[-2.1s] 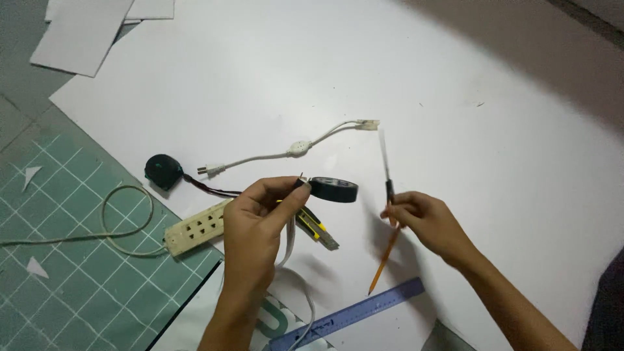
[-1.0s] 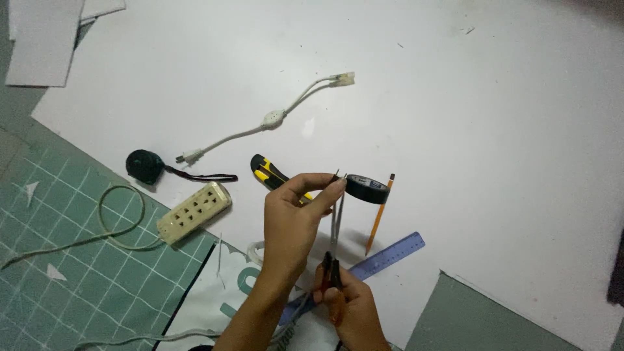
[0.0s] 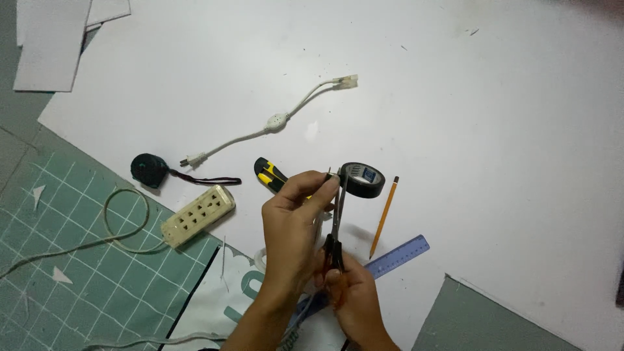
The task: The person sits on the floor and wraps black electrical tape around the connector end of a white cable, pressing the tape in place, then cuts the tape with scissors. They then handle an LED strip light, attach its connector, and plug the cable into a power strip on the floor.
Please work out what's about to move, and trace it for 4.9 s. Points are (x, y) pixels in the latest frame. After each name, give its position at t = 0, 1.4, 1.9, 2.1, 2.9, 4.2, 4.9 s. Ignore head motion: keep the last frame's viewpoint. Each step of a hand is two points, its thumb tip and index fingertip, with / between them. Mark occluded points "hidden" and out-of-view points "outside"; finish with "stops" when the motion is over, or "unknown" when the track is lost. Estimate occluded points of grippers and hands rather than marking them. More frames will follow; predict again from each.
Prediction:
orange-handled scissors: (335, 238) (471, 192) (493, 230) stops
black electrical tape roll: (362, 179) (374, 201) stops
white LED strip light: (195, 336) (272, 262) outside outside outside outside outside
left hand: (332, 186)/(333, 178) (365, 203)/(372, 198) (450, 328)/(466, 254) (458, 350)/(459, 285) outside outside/(439, 314) outside
right hand: (330, 264)/(316, 261) (464, 224)/(471, 212) (480, 306)/(458, 267) (481, 341)/(464, 304) (472, 348)/(450, 311) outside outside

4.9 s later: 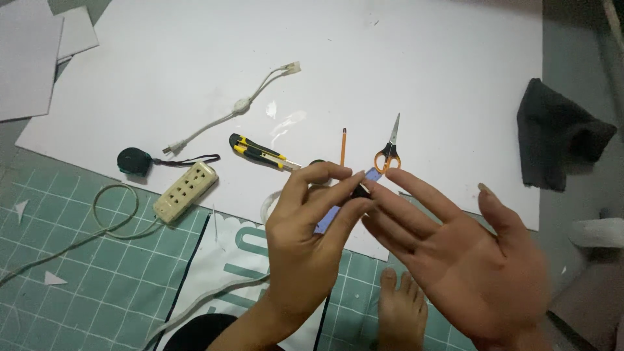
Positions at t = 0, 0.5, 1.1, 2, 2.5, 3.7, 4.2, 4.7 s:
left hand: (364, 204)/(362, 176) (384, 233)/(385, 217) (376, 235)/(380, 218) (391, 233)/(390, 217) (372, 210)/(364, 194) (375, 222)/(384, 216) (382, 222)/(380, 203) (369, 227)/(380, 223)
right hand: (481, 187)/(391, 166) (484, 185)/(368, 180) (487, 195)/(360, 181) (494, 203)/(362, 174) (472, 190)/(371, 180) (491, 202)/(367, 173) (488, 192)/(355, 177) (493, 180)/(359, 190)

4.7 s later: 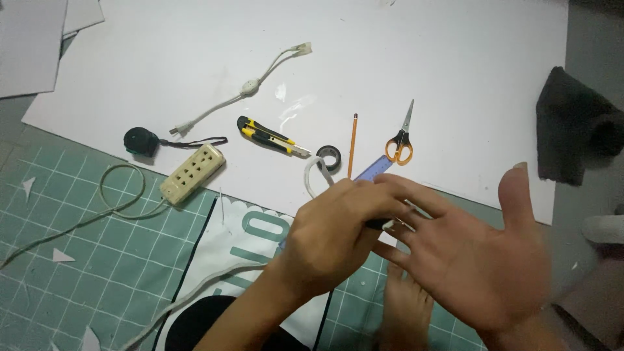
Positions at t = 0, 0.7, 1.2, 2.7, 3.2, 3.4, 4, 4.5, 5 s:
white LED strip light: (232, 270) (228, 268) (254, 261) (259, 255) (243, 261) (246, 259) (254, 258) (256, 256) (327, 246)
left hand: (384, 213)/(397, 208) (392, 212)/(401, 205) (440, 263)/(456, 252) (435, 265)/(444, 248) (375, 186)/(382, 148) (396, 204)/(409, 178) (418, 234)/(432, 202) (426, 250)/(432, 233) (271, 151)/(264, 156)
right hand: (520, 166)/(376, 173) (520, 151)/(371, 179) (509, 163)/(365, 171) (520, 186)/(380, 142) (372, 220)/(361, 217) (395, 218)/(383, 215) (407, 226)/(402, 206) (400, 227)/(394, 190) (390, 220)/(380, 202)

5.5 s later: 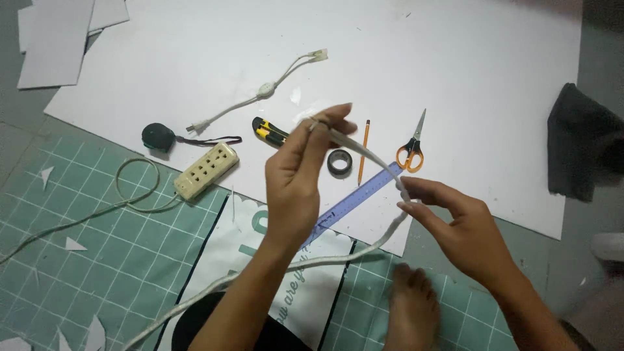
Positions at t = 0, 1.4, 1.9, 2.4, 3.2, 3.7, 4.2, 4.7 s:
black electrical tape roll: (339, 163) (339, 163) (344, 151) (304, 104) (291, 99) (296, 100) stops
white LED strip light: (341, 259) (384, 249) (389, 251) (391, 250) (403, 257) (368, 250) (350, 153) (332, 172)
blue plastic ruler: (349, 204) (355, 201) (338, 166) (301, 123) (311, 107) (317, 106) stops
orange pencil: (364, 153) (364, 153) (371, 133) (345, 140) (345, 98) (333, 102) stops
left hand: (326, 133)/(348, 111) (344, 210)/(346, 194) (349, 160)/(342, 150) (312, 115)/(312, 110) (339, 98)/(341, 87) (428, 138)/(440, 145) outside (163, 134)/(180, 121)
right hand: (406, 211)/(401, 187) (461, 197)/(459, 199) (466, 205)/(460, 201) (473, 206)/(464, 203) (481, 213)/(461, 208) (423, 214)/(404, 195) (407, 259)/(391, 241) (465, 195)/(444, 165)

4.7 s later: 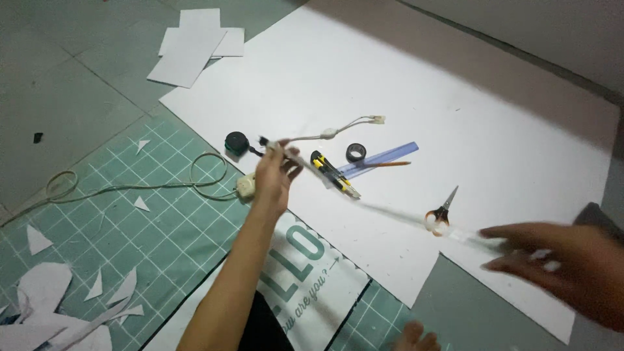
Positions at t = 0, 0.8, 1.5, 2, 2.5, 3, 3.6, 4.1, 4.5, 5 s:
white LED strip light: (390, 212) (342, 203) (463, 210) (488, 213) (469, 208) (470, 212) (466, 217) stops
white power adapter cable: (330, 133) (327, 131) (436, 87) (584, 173) outside outside outside outside outside (609, 235)
left hand: (275, 144)/(288, 139) (289, 141)/(298, 141) (402, 186)/(413, 185) (449, 218)/(456, 227) (476, 249)/(481, 255) (475, 251)/(482, 257) (463, 241)/(468, 251) (465, 245)/(470, 257) (462, 244)/(465, 259) (466, 246)/(464, 261)
right hand: (503, 268)/(488, 237) (372, 132)/(368, 118) (456, 168)/(447, 178) (545, 225)/(527, 221) (538, 259)/(526, 248) (540, 257)/(526, 250) (526, 251)/(515, 243) (519, 253)/(512, 244) (515, 257)/(506, 247) (514, 256)/(502, 248)

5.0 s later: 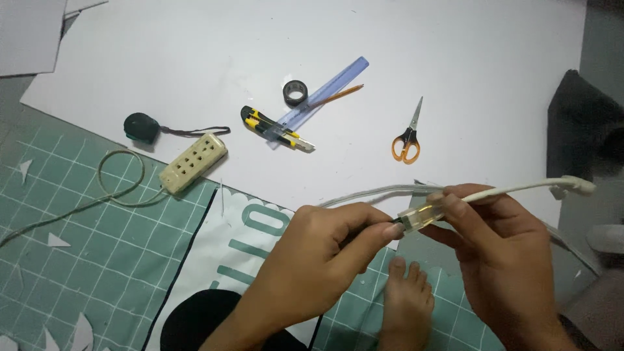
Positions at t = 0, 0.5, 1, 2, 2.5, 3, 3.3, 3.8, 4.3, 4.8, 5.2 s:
white LED strip light: (385, 189) (385, 192) (390, 193) (553, 237) (404, 345) (384, 230) (340, 200) (353, 215) (329, 188) (362, 152) (380, 158)
white power adapter cable: (571, 183) (568, 184) (559, 190) (539, 131) (326, 150) (231, 113) (137, 95) (176, 157) (142, 68) (141, 55) (161, 56)
left hand: (392, 235)/(396, 247) (391, 235)/(396, 246) (384, 232)/(386, 252) (399, 212)/(388, 207) (320, 157)/(320, 130) (226, 121)/(222, 108) (155, 101)/(161, 92) (179, 137)/(178, 115) (165, 113)/(168, 117) (167, 115)/(170, 115) (173, 116)/(176, 113)
right hand: (457, 203)/(444, 194) (456, 203)/(443, 195) (440, 209)/(430, 198) (437, 176)/(423, 170) (425, 199)/(407, 229) (406, 237)/(381, 204) (336, 308)/(333, 262) (353, 287)/(347, 262) (356, 283)/(349, 270) (396, 242)/(391, 223) (454, 203)/(457, 187)

